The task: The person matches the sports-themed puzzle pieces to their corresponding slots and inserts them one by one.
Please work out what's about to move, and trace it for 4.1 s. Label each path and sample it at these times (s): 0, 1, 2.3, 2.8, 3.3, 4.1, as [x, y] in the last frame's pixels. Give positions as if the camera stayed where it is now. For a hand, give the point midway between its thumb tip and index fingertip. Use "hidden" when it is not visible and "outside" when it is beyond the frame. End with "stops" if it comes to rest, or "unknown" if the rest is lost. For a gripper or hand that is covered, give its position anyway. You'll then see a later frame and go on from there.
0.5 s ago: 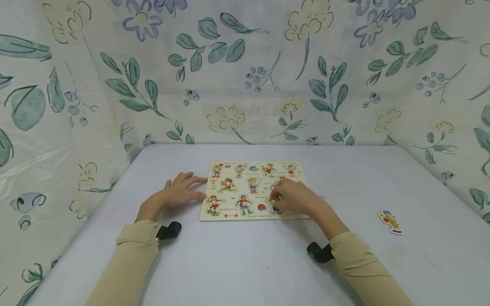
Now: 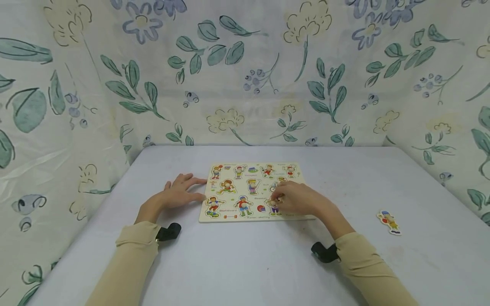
puzzle piece of child with blue cap and yellow shirt: [389, 222] hidden [388, 220] [386, 215] [376, 201] [366, 194]
right hand: [262, 203] [318, 192] [369, 212] [370, 212] [359, 200] [349, 193]

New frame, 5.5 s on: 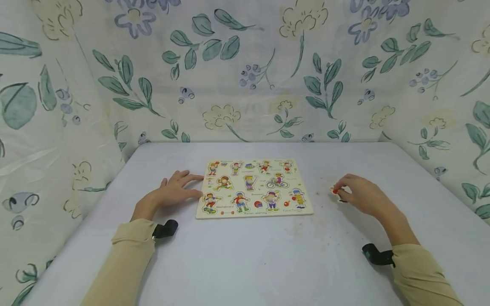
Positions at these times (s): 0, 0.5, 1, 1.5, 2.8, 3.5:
puzzle piece of child with blue cap and yellow shirt: [338, 193] [328, 191] [311, 185] [304, 192] [299, 198] hidden
right hand: [322, 193] [313, 190] [296, 184] [290, 190] [283, 198] unknown

